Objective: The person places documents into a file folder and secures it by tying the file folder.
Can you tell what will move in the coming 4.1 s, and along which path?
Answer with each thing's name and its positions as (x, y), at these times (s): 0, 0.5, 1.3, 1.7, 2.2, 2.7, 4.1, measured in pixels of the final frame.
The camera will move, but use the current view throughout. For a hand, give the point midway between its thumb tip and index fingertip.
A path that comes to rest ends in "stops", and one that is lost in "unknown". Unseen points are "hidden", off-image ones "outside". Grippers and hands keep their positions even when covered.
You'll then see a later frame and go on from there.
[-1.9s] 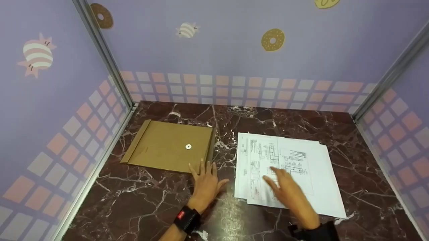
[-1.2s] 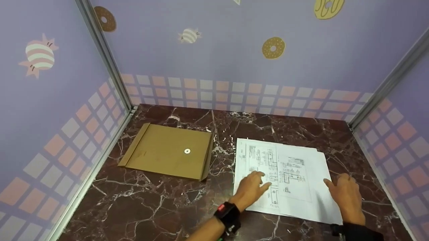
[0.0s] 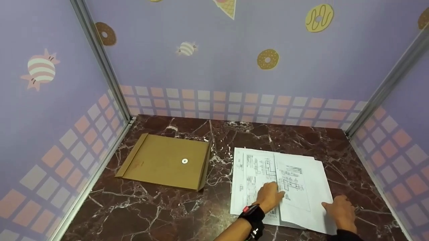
white sheet with a small technical drawing: (303, 189) (305, 190) (303, 178) (292, 176) (282, 180) (272, 176) (255, 161)
left hand: (278, 191) (279, 189) (274, 185) (259, 169) (239, 155) (225, 155) (204, 160)
right hand: (330, 199) (325, 201) (331, 184) (322, 174) (312, 174) (308, 173) (292, 167)

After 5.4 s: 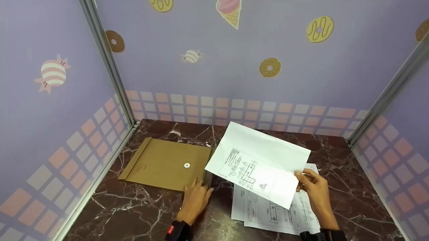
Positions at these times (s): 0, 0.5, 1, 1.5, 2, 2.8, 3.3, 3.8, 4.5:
white sheet with a small technical drawing: (259, 163) (256, 167) (256, 169) (252, 173) (244, 176) (236, 172) (230, 172) (226, 169) (224, 169)
left hand: (208, 186) (211, 188) (213, 196) (213, 194) (211, 200) stops
right hand: (294, 169) (290, 170) (289, 171) (284, 174) (273, 173) (265, 165) (259, 163) (253, 159) (249, 161)

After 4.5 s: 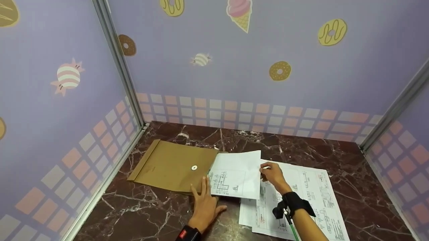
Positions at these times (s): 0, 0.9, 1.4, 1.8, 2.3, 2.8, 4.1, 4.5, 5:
white sheet with a small technical drawing: (232, 173) (229, 174) (228, 174) (228, 174) (227, 173) (226, 173) (222, 174) stops
right hand: (257, 165) (249, 165) (246, 165) (244, 164) (241, 163) (239, 163) (231, 163) (229, 164) (226, 164)

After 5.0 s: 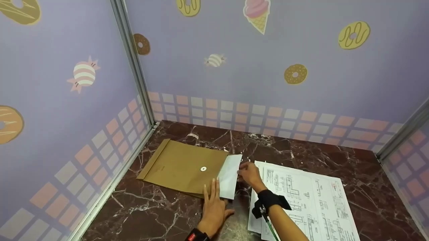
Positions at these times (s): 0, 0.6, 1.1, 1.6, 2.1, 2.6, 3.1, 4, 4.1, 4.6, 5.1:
right hand: (236, 167) (232, 167) (229, 167) (227, 168) (226, 169) (226, 169) (224, 168) (221, 165) (221, 165) (221, 164) (224, 166)

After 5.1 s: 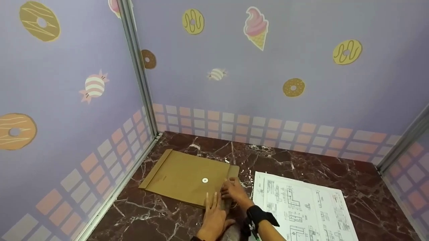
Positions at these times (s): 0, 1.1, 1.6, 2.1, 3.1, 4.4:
white sheet with several technical drawings and a red stamp: (291, 211) (291, 211) (291, 211) (291, 211) (292, 214) (286, 203)
left hand: (227, 212) (267, 211) (274, 215) (275, 214) (273, 210) (260, 194)
right hand: (225, 176) (319, 195) (324, 214) (323, 215) (309, 208) (306, 191)

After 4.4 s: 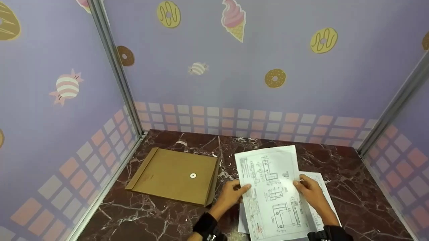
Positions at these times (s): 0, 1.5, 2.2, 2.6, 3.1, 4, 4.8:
white sheet with several technical drawings and a red stamp: (271, 192) (254, 164) (261, 164) (261, 167) (262, 169) (254, 183) (243, 186)
left hand: (247, 185) (208, 169) (215, 197) (218, 198) (220, 201) (219, 209) (217, 214)
right hand: (291, 179) (286, 175) (290, 175) (290, 178) (291, 180) (280, 189) (267, 190)

